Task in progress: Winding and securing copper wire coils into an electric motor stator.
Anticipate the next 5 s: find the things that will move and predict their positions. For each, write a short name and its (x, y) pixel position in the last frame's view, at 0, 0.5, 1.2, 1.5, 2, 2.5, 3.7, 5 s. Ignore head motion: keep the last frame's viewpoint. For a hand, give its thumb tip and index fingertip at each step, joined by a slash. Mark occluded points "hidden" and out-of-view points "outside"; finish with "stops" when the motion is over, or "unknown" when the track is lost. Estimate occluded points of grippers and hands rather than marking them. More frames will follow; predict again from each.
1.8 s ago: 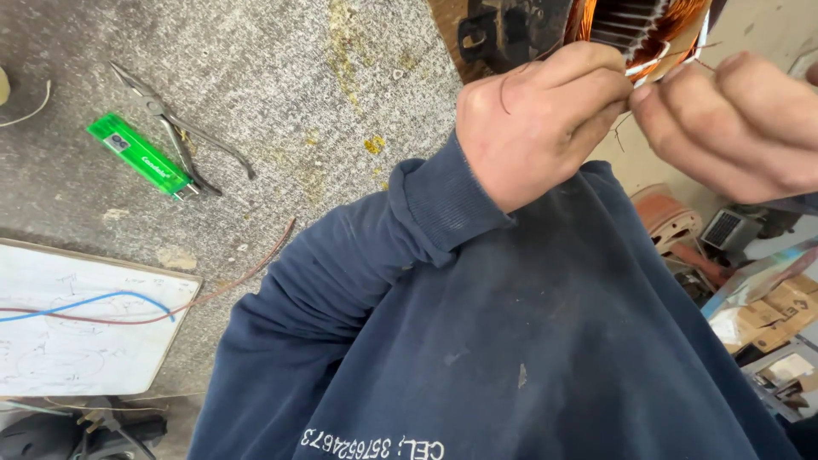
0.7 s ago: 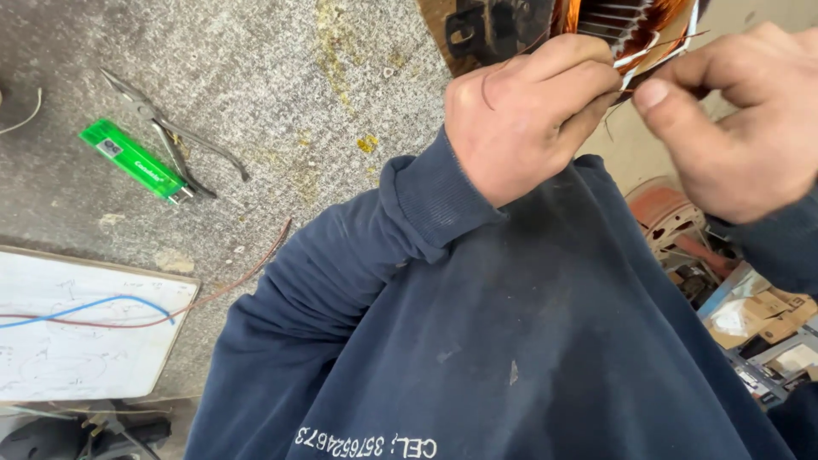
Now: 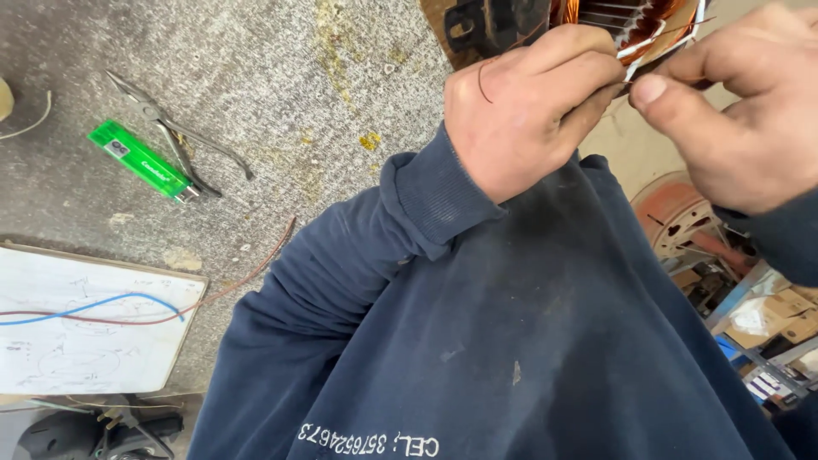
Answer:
short twisted copper wire pair: (629, 93) (641, 88) (642, 85) (642, 87) (635, 95) (652, 93) (669, 89) hidden
left hand: (618, 86)/(620, 70) (634, 81)/(637, 64) (626, 83)/(634, 66) (628, 83)/(631, 64) (617, 95)/(622, 77) (626, 95)/(628, 80) (644, 91)/(652, 76) (532, 168)/(541, 165)
right hand: (659, 95)/(668, 86) (695, 82)/(679, 67) (710, 52)/(675, 51) (665, 105)/(668, 92) (665, 87)/(666, 55) (689, 96)/(701, 40) (702, 106)/(713, 64) outside

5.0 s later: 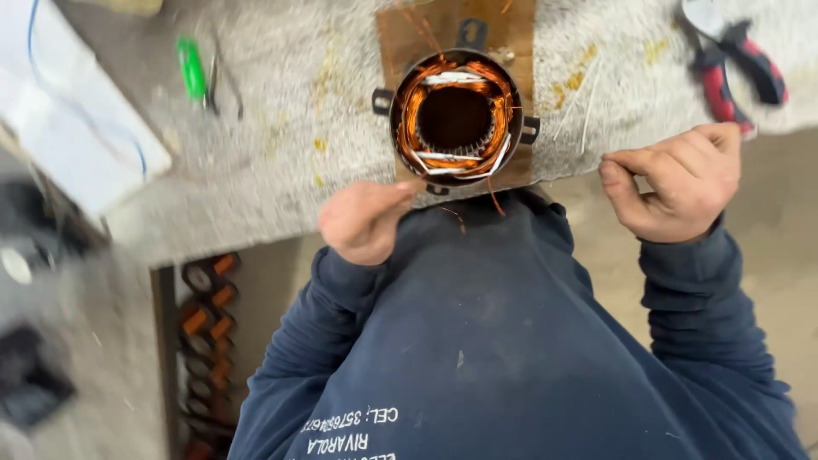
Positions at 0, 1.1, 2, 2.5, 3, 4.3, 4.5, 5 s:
long copper wire lead: (454, 215) (454, 215) (409, 180) (422, 190) (435, 201) (440, 185) stops
long copper wire lead: (496, 202) (496, 202) (457, 201) (435, 200) (433, 224) (443, 215) stops
left hand: (404, 196)/(405, 191) (244, 176)/(255, 188) (330, 215)/(340, 211) (341, 237)/(363, 229) (385, 242)/(412, 248) (359, 223)/(379, 232) (375, 216)/(387, 234) (396, 217)/(399, 239)
right hand: (605, 160)/(613, 162) (433, 230)/(436, 225) (367, 232)/(366, 214) (391, 249)/(404, 270) (391, 294)/(411, 296) (393, 205)/(393, 216) (408, 214)/(410, 228) (419, 219)/(418, 236)

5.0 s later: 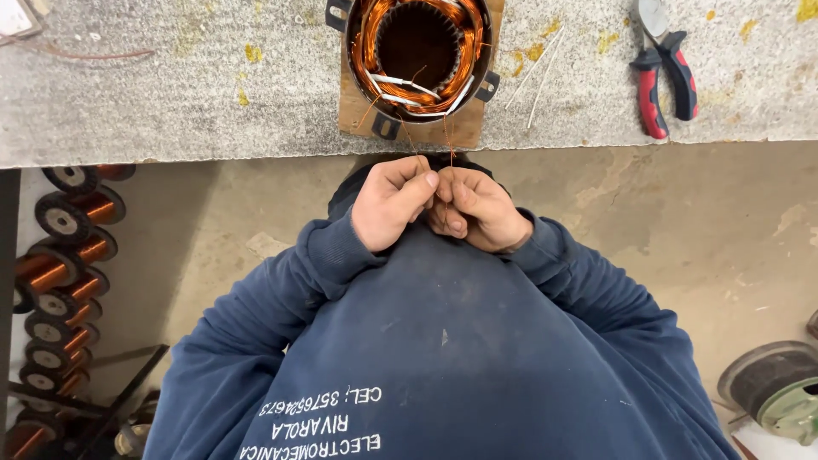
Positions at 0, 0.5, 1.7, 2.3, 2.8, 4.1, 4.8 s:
long copper wire lead: (417, 153) (413, 156) (413, 169) (413, 170) (407, 172) (407, 169) (397, 207)
long copper wire lead: (451, 179) (448, 178) (442, 183) (443, 183) (436, 180) (441, 163) (465, 138)
left hand: (433, 176)/(427, 198) (430, 178)/(428, 200) (424, 220)/(425, 212) (421, 222)/(426, 210) (423, 218)/(432, 207) (414, 216)/(419, 231) (395, 189)/(397, 159)
right hand: (464, 183)/(451, 200) (460, 186)/(447, 202) (442, 231)/(445, 221) (438, 225)/(443, 216) (433, 219)/(442, 206) (429, 173)/(433, 190) (590, 231)/(580, 227)

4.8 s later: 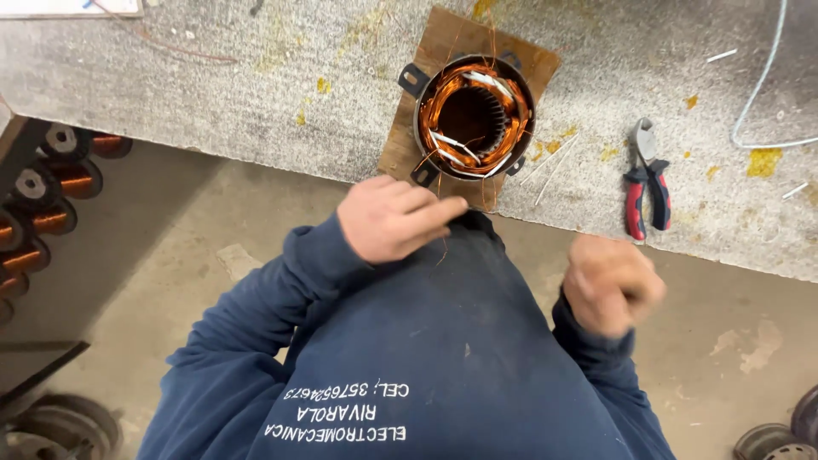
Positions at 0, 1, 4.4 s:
left hand: (443, 227)/(455, 202) (222, 219)/(254, 214) outside
right hand: (605, 289)/(594, 286) (801, 354)/(781, 333) (629, 215)/(627, 211)

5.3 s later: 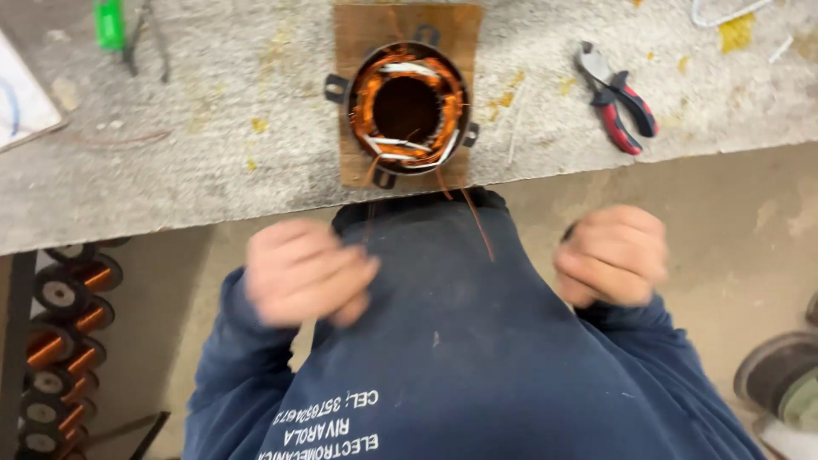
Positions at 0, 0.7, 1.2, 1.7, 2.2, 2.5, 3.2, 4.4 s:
thin white insulating sleeve: (506, 112) (506, 112) (506, 112) (523, 158) (531, 228) (520, 209) (489, 237) (482, 219)
left hand: (377, 297)/(367, 264) (409, 293)/(395, 262) (402, 278)/(393, 273) (432, 253)/(418, 248) (474, 230)/(483, 212) (472, 229)/(474, 233) (459, 223)/(466, 228) (466, 234)/(464, 233)
right hand: (536, 253)/(552, 243) (522, 152)/(529, 154) (493, 197)/(492, 160) (516, 199)/(503, 191) (503, 239)/(512, 230) (498, 216)/(493, 213) (489, 232)/(485, 231) (465, 253)/(476, 250)

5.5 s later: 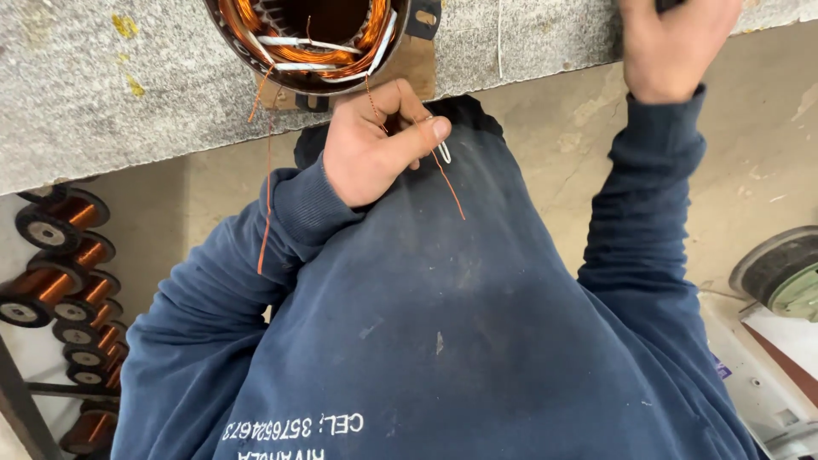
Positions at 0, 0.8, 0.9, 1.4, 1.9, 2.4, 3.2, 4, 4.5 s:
red and black cutting pliers: hidden (487, 151) (486, 151) (485, 151) (486, 144) (492, 131) (495, 127) (496, 168) (489, 174)
left hand: (441, 126)/(424, 134) (436, 113)/(417, 128) (435, 114)/(417, 128) (438, 116)/(420, 129) (431, 106)/(414, 125) (415, 100)/(417, 107) (418, 102)/(421, 107) (437, 205)/(450, 170) (414, 202)/(429, 184)

